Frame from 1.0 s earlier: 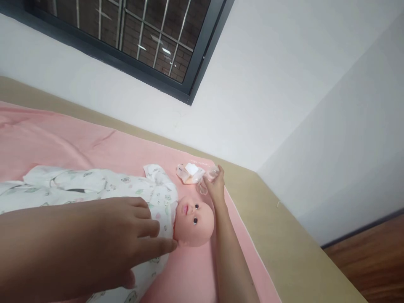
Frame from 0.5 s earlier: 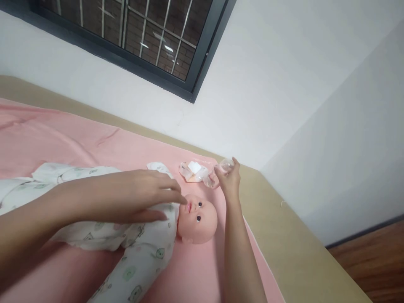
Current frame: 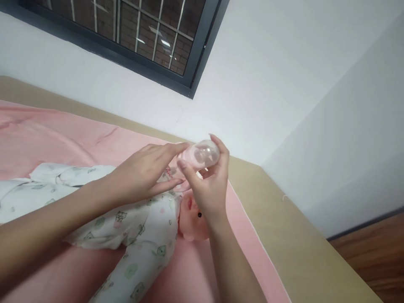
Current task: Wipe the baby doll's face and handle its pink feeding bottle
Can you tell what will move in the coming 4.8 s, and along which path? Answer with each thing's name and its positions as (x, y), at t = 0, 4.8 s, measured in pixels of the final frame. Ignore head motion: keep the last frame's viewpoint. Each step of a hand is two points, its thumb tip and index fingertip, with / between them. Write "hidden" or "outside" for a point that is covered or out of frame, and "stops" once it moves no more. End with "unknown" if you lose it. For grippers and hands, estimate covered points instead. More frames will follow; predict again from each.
pink feeding bottle: (188, 162) (128, 164)
clear bottle cap: (207, 153) (213, 187)
left hand: (183, 178)/(189, 150) (161, 142)/(152, 128)

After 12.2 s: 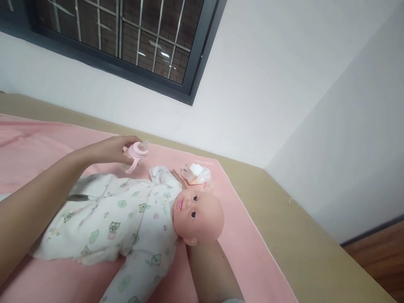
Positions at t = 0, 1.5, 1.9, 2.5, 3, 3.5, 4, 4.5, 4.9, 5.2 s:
pink feeding bottle: (134, 152) (133, 161) stops
baby doll in printed onesie: (129, 217) hidden hidden (153, 231) (146, 229) stops
folded white wipe: (196, 169) (196, 169) (196, 169) (196, 169) (196, 169) (197, 167) (175, 170) (177, 189) (181, 204) (183, 207)
left hand: (130, 150)/(141, 146) (203, 180)/(196, 186) unknown

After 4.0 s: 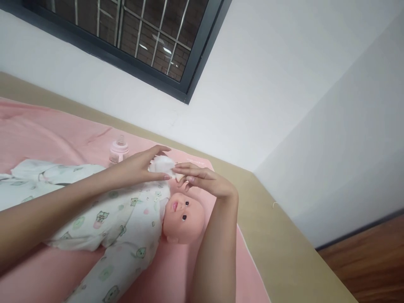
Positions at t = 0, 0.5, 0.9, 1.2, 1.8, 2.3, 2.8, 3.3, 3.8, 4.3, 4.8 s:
folded white wipe: (163, 166) (163, 184) (166, 200) (168, 203) (167, 196) (169, 194) (171, 198) (172, 198) (171, 192) (166, 201) (166, 197)
left hand: (172, 176)/(170, 154) (172, 190)/(163, 191) (169, 204)/(165, 208) (167, 205)/(166, 212) (167, 197)/(168, 203) (169, 196)/(174, 202) (177, 199)/(178, 201) (179, 201)/(179, 206) (177, 194)/(176, 200) (168, 205)/(165, 213) (167, 199)/(167, 204)
right hand: (188, 179)/(174, 172) (199, 176)/(189, 162) (183, 186)/(175, 176) (180, 187)/(173, 179) (179, 185)/(173, 179) (181, 183)/(176, 181) (180, 182)/(175, 178) stops

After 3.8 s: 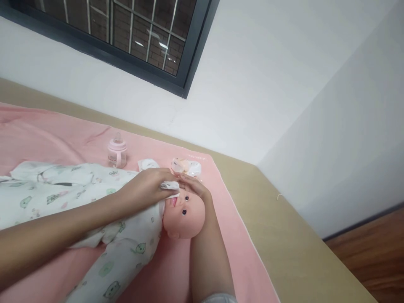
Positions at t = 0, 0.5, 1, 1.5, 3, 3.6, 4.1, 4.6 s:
folded white wipe: (170, 188) (165, 197) (166, 193) (169, 188) (159, 176) (162, 172) (186, 154) (186, 163)
left hand: (176, 189)/(175, 195) (166, 201)/(165, 208) (166, 195)/(167, 199) (170, 190)/(173, 195) (166, 176)/(171, 166) (164, 164)/(166, 156) (138, 137)/(138, 132) (128, 131)/(127, 128)
right hand: (180, 177)/(174, 174) (180, 177)/(174, 174) (180, 177)/(174, 174) (180, 177)/(174, 174) (188, 172)/(180, 172) (175, 170)/(170, 175) (191, 163)/(188, 159) (188, 168)/(184, 168)

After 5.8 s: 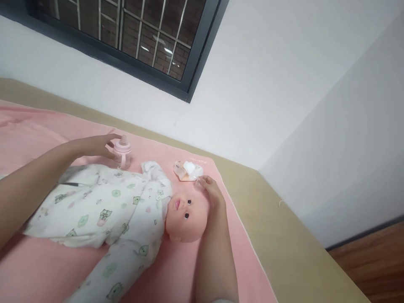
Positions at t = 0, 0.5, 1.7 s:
pink feeding bottle: (121, 151) (125, 153) (153, 158)
clear bottle cap: (200, 183) (200, 184) (174, 145)
left hand: (123, 158)/(121, 137) (128, 159)/(129, 147) (157, 170)/(170, 148)
right hand: (198, 180)/(200, 180) (199, 183)/(199, 179) (164, 152)/(170, 132)

